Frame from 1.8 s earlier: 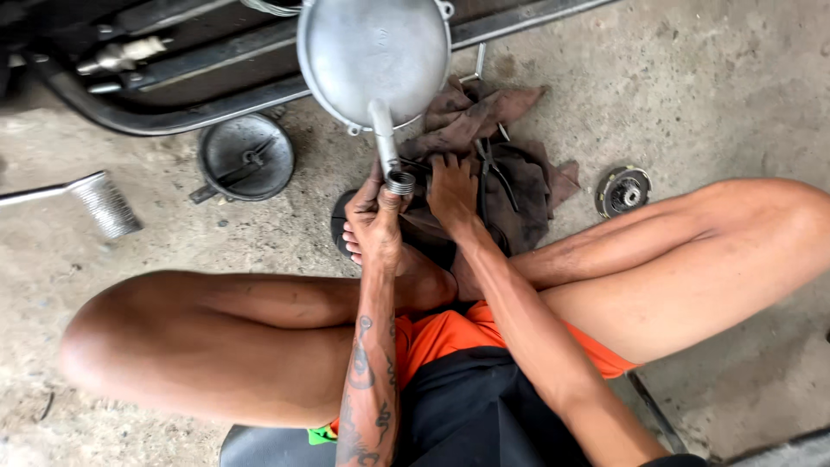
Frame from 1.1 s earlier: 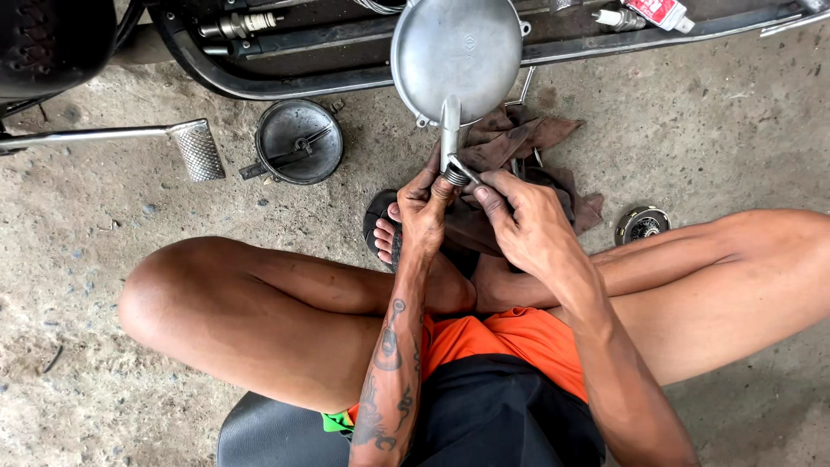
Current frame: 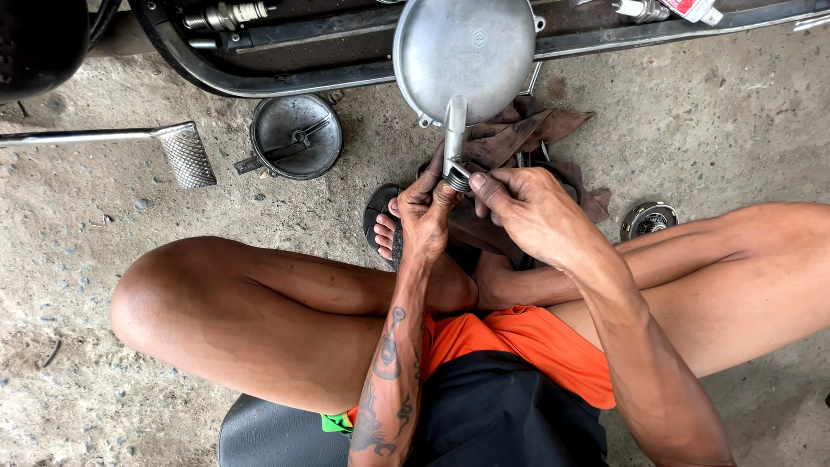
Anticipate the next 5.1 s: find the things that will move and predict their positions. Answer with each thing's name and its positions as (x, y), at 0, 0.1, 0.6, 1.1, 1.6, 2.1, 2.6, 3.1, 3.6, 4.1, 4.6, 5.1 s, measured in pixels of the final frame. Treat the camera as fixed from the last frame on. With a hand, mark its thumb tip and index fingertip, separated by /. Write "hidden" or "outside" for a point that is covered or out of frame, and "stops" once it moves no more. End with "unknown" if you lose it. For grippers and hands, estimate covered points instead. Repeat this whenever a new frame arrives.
flathead screwdriver with black handle: (469, 174) (470, 175) (469, 172) (469, 166) (492, 144) (485, 142) (482, 161) (482, 165) (495, 165) (495, 169) (506, 171) (506, 172)
right hand: (478, 171)/(482, 214) (479, 176)/(485, 218) (479, 177)/(480, 216) (480, 173)/(478, 208) (459, 141)/(465, 149) (446, 147)/(461, 168) (452, 173)/(462, 185) (445, 171)/(453, 180) (487, 173)/(479, 192) (449, 169)/(457, 171) (444, 162)/(464, 164) (468, 174)/(469, 177)

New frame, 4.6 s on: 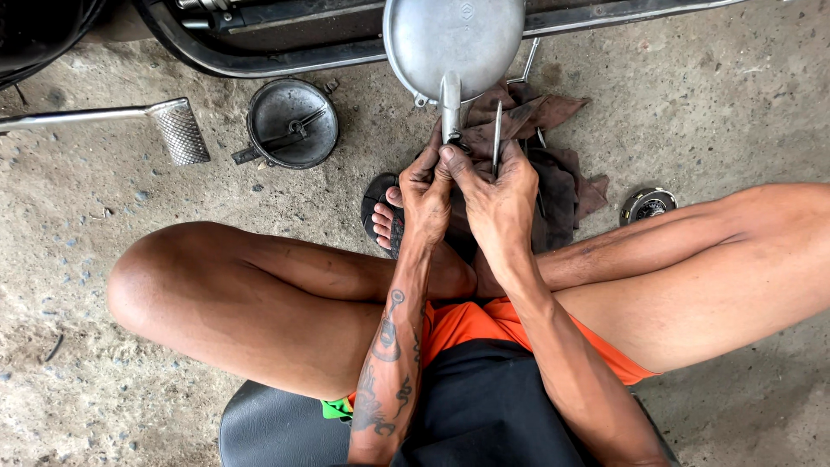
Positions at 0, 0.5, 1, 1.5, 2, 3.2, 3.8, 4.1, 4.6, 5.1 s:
small coil spring: (454, 143) (454, 145) (456, 147) (454, 145) (458, 148) (459, 153) stops
flathead screwdriver with black handle: (497, 145) (497, 147) (489, 146) (487, 147) (493, 141) (488, 147) (482, 163) (467, 156) stops
right hand: (434, 137)/(455, 140) (459, 150)/(461, 155) (435, 140)/(457, 147) (439, 147)/(458, 153) (461, 142)/(469, 158) (457, 153)/(464, 165) (488, 170)/(483, 164) (486, 163)/(486, 183) (481, 160)/(485, 193) (478, 159)/(473, 186)

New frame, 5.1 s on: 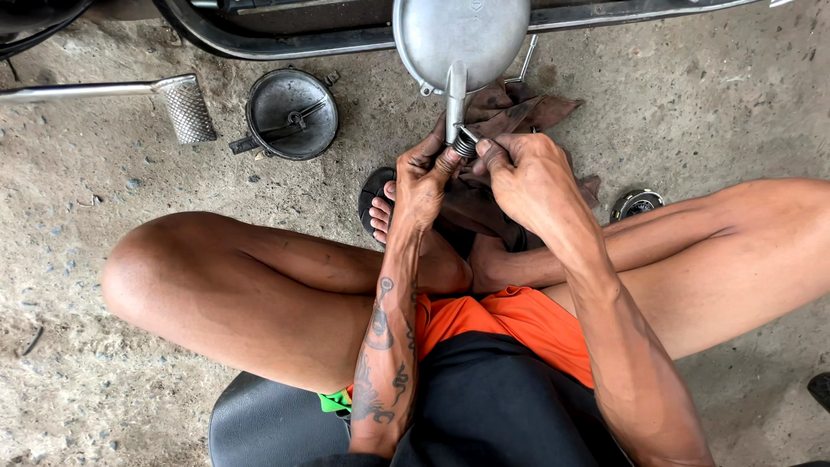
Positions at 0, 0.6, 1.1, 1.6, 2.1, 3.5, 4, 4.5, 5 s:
flathead screwdriver with black handle: (473, 136) (470, 139) (469, 144) (467, 142) (467, 141) (468, 146) (473, 143) (475, 138) (497, 147)
right hand: (486, 143)/(480, 172) (480, 137)/(490, 171) (482, 147)/(489, 180) (478, 143)/(494, 175) (479, 150)/(482, 184) (474, 147)/(479, 176) (479, 141)/(489, 167) (477, 147)/(481, 164) (465, 160)/(480, 132)

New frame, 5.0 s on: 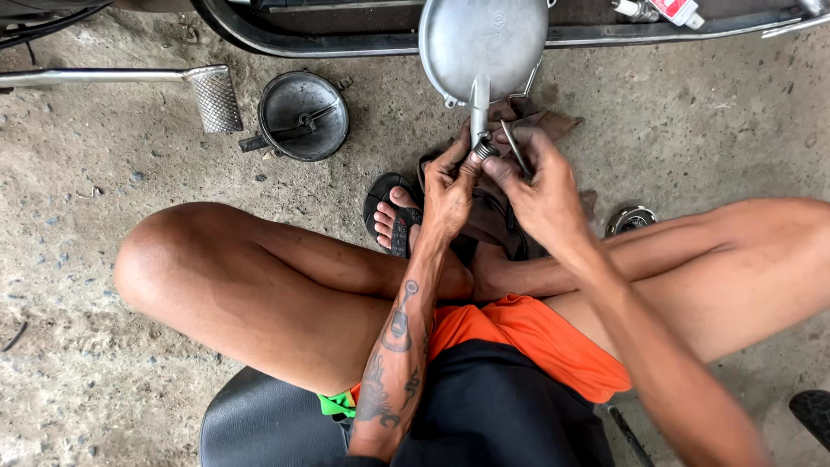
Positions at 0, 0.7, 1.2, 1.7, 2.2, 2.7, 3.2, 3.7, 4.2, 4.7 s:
flathead screwdriver with black handle: (516, 150) (510, 139) (519, 146) (517, 143) (508, 151) (507, 149) (500, 156) (494, 151) stops
right hand: (485, 161)/(499, 135) (483, 142)/(486, 143) (488, 143)/(490, 144) (496, 137)/(495, 142) (495, 157)/(495, 155) (494, 154)/(485, 157) (516, 163)/(507, 155) (510, 160)/(504, 160) (509, 152)/(501, 154) (515, 147)/(507, 148)

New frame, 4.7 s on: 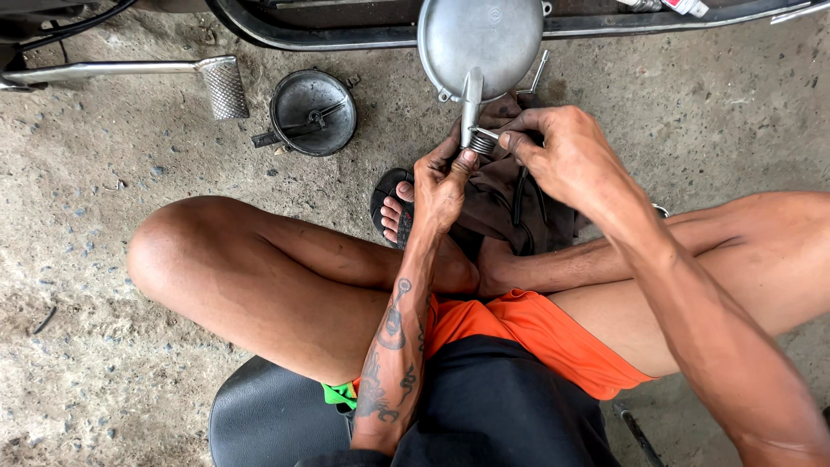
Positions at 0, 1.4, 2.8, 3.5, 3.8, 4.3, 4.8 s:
right hand: (510, 133)/(503, 135) (476, 147)/(489, 127) (497, 149)/(507, 149) (490, 139)/(483, 149) (492, 137)/(495, 156) (494, 141)/(488, 147) (493, 143)/(488, 152)

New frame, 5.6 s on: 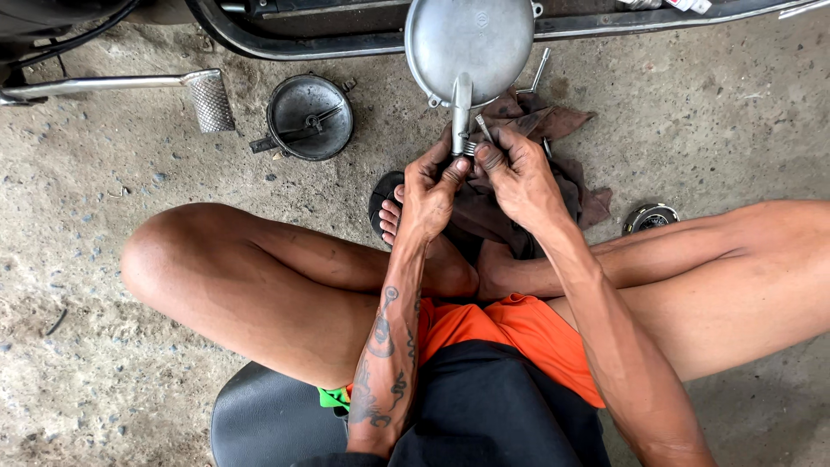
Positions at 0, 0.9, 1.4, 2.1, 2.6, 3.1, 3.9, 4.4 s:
small coil spring: (469, 148) (471, 150) (472, 151) (456, 144) stops
flathead screwdriver with black handle: (488, 135) (498, 137) (486, 146) (463, 136) (464, 131) (479, 128) (461, 138) (479, 143)
left hand: (471, 157)/(469, 124) (443, 150)/(456, 120) (452, 154)/(460, 118) (450, 156)/(451, 114) (443, 147)/(452, 116) stops
right hand: (479, 139)/(476, 162) (486, 139)/(494, 151) (475, 145)/(481, 165) (448, 142)/(467, 153) (452, 138)/(461, 158) (464, 138)/(460, 142) (472, 135)/(476, 150) (452, 159)/(460, 133)

